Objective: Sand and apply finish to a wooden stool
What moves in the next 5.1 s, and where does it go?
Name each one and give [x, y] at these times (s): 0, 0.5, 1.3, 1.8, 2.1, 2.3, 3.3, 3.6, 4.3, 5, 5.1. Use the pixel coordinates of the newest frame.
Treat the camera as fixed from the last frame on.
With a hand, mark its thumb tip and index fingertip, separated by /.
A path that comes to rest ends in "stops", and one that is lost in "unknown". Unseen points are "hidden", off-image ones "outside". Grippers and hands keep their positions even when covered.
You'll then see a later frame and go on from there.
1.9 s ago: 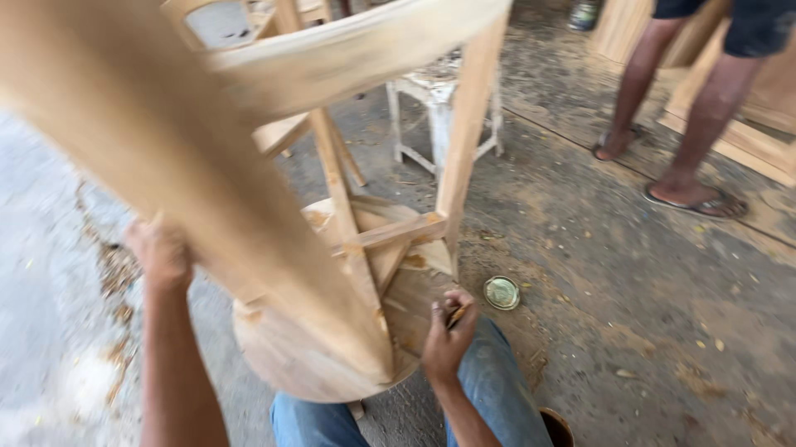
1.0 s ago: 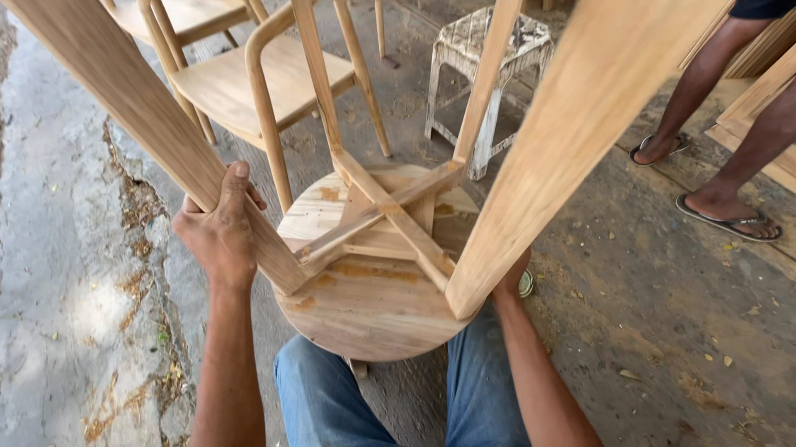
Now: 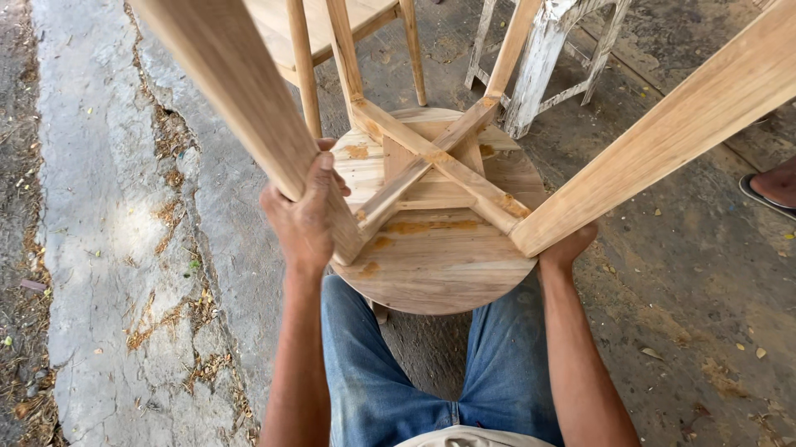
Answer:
putty knife with yellowish handle: hidden [570, 237] [573, 297] [548, 316] [502, 258] [496, 250] [493, 267] [494, 265] [490, 258] stops
left hand: [326, 159]/[326, 150] [359, 193]/[342, 182] [369, 218]/[382, 231] [378, 232]/[375, 225] [383, 263]/[361, 246] [355, 290]/[342, 289] [436, 251]/[443, 241] [424, 274]/[426, 273] [348, 112]/[347, 111] [327, 142]/[336, 120] [331, 141]/[339, 118]
right hand: [547, 211]/[551, 214] [557, 214]/[574, 207] [572, 292]/[572, 290] [545, 307]/[538, 298] [492, 245]/[487, 248] [484, 230]/[482, 238] [465, 268]/[469, 272] [468, 259]/[472, 266] [465, 249]/[464, 255] [466, 251]/[469, 262] [466, 251]/[470, 261]

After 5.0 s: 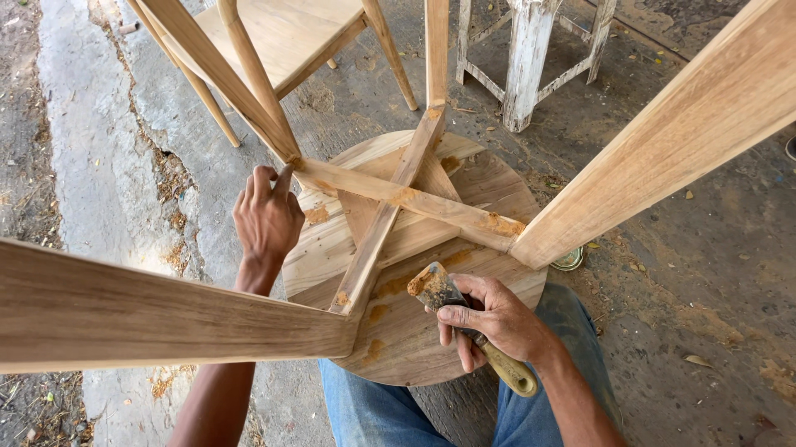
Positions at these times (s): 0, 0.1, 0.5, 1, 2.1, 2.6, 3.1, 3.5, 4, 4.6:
putty knife with yellowish handle: [468, 325] [468, 326] [467, 331] [465, 325] [469, 333] [476, 337] [474, 337] [472, 335] [476, 334] [506, 355]
left hand: [284, 197]/[289, 171] [287, 196]/[291, 170] [286, 200]/[292, 166] [289, 206]/[293, 173] [302, 207]/[284, 175] [249, 323]/[251, 328] outside [250, 423]/[217, 406] [290, 386]/[279, 362] [369, 435]/[384, 433]
right hand: [437, 322]/[444, 332] [437, 322]/[445, 331] [435, 321]/[444, 335] [435, 318]/[433, 325] [442, 322]/[438, 320] [454, 319]/[442, 320] [447, 321]/[442, 321] [449, 321]/[442, 318] [457, 318]/[448, 315] [490, 339]/[478, 333]

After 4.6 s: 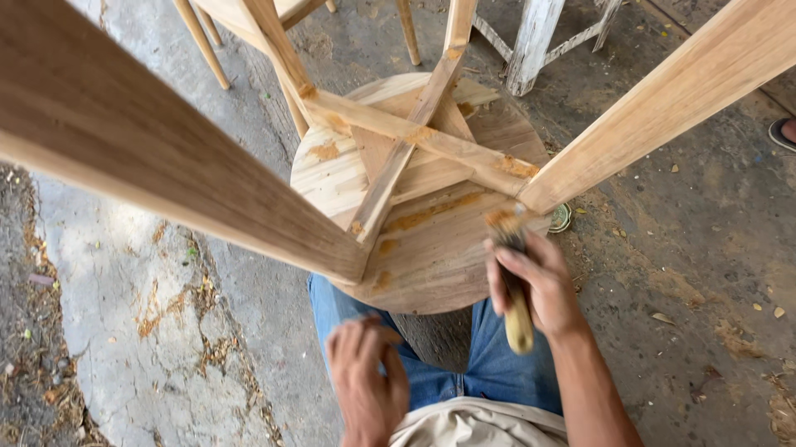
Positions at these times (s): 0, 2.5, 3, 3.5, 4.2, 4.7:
round wooden stool: [413, 134] [403, 129] [394, 134] [388, 137] [413, 131] [413, 131]
putty knife with yellowish handle: [512, 276] hidden [679, 361] [607, 394] stops
left hand: [378, 343]/[393, 341] [314, 258]/[316, 237] unknown

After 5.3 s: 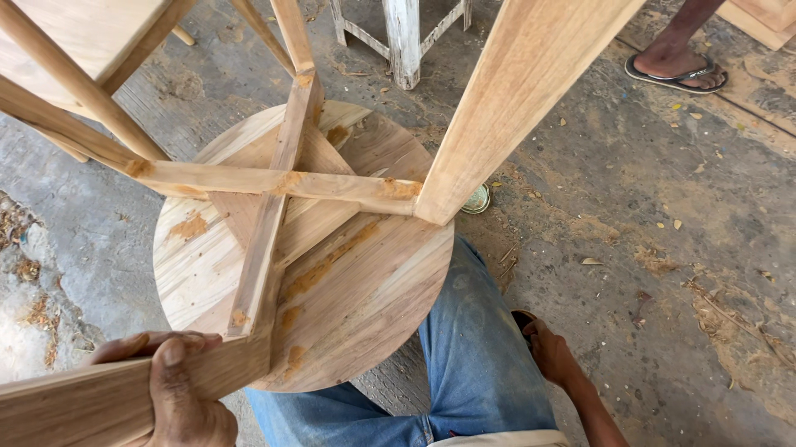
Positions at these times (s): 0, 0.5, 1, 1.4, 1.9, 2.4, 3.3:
round wooden stool: [281, 183] [277, 178] [249, 199] [271, 189] [279, 183] [289, 178] [286, 182]
round metal can lid: [476, 199] [476, 199] [476, 210] [475, 220] [474, 231] [474, 246] [525, 332]
left hand: [171, 343]/[145, 352] [175, 338]/[150, 344] [190, 330]/[187, 338] [176, 345]/[155, 353] [173, 339]/[164, 351] [173, 337]/[150, 347] [204, 420]/[159, 342]
right hand: [537, 342]/[526, 339] [567, 316]/[554, 321] [471, 233]/[486, 207] [466, 241]/[475, 223] [476, 246]/[483, 254] [477, 249]/[487, 239] [536, 328]/[538, 317]

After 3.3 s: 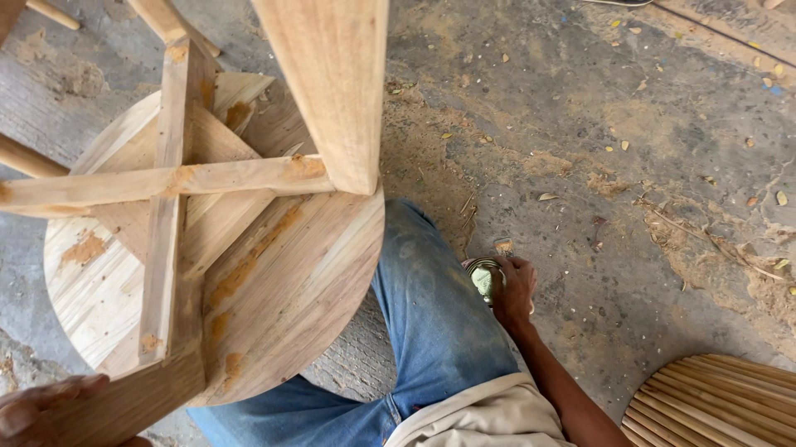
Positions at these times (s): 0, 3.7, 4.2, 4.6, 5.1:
round wooden stool: [172, 181] hidden hidden hidden [480, 93]
round metal can lid: [484, 281] [541, 295] stops
piece of sandpaper: hidden hidden hidden outside [456, 309]

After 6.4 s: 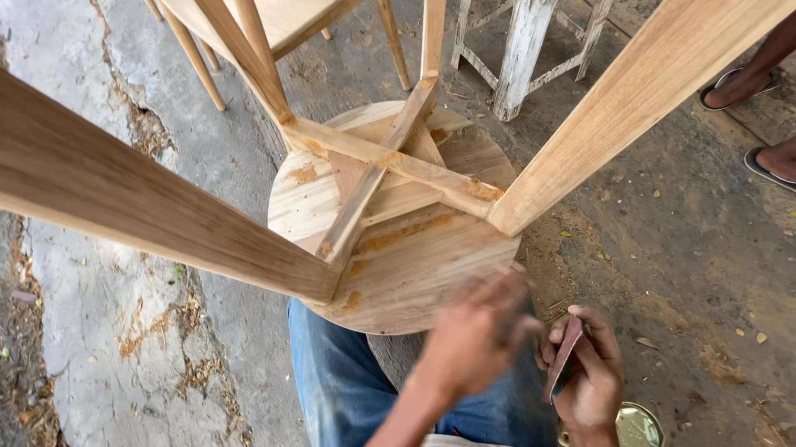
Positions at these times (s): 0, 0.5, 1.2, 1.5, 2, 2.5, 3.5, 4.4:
piece of sandpaper: [565, 356] [526, 361] [480, 263] [473, 252] [361, 305] [414, 279] [392, 285] [468, 249]
left hand: [542, 330]/[537, 295] [442, 400]/[434, 334] [285, 244]/[281, 236] [279, 249]/[269, 239] [288, 250]/[277, 239] [296, 256]/[282, 239] [295, 241]/[289, 229] [288, 257]/[273, 240]
right hand: [578, 343]/[575, 319] [547, 373]/[502, 325] [491, 295]/[473, 260] [466, 282]/[476, 236] [342, 370]/[343, 319] [410, 318]/[416, 272] [346, 335]/[366, 282] [475, 287]/[469, 252]

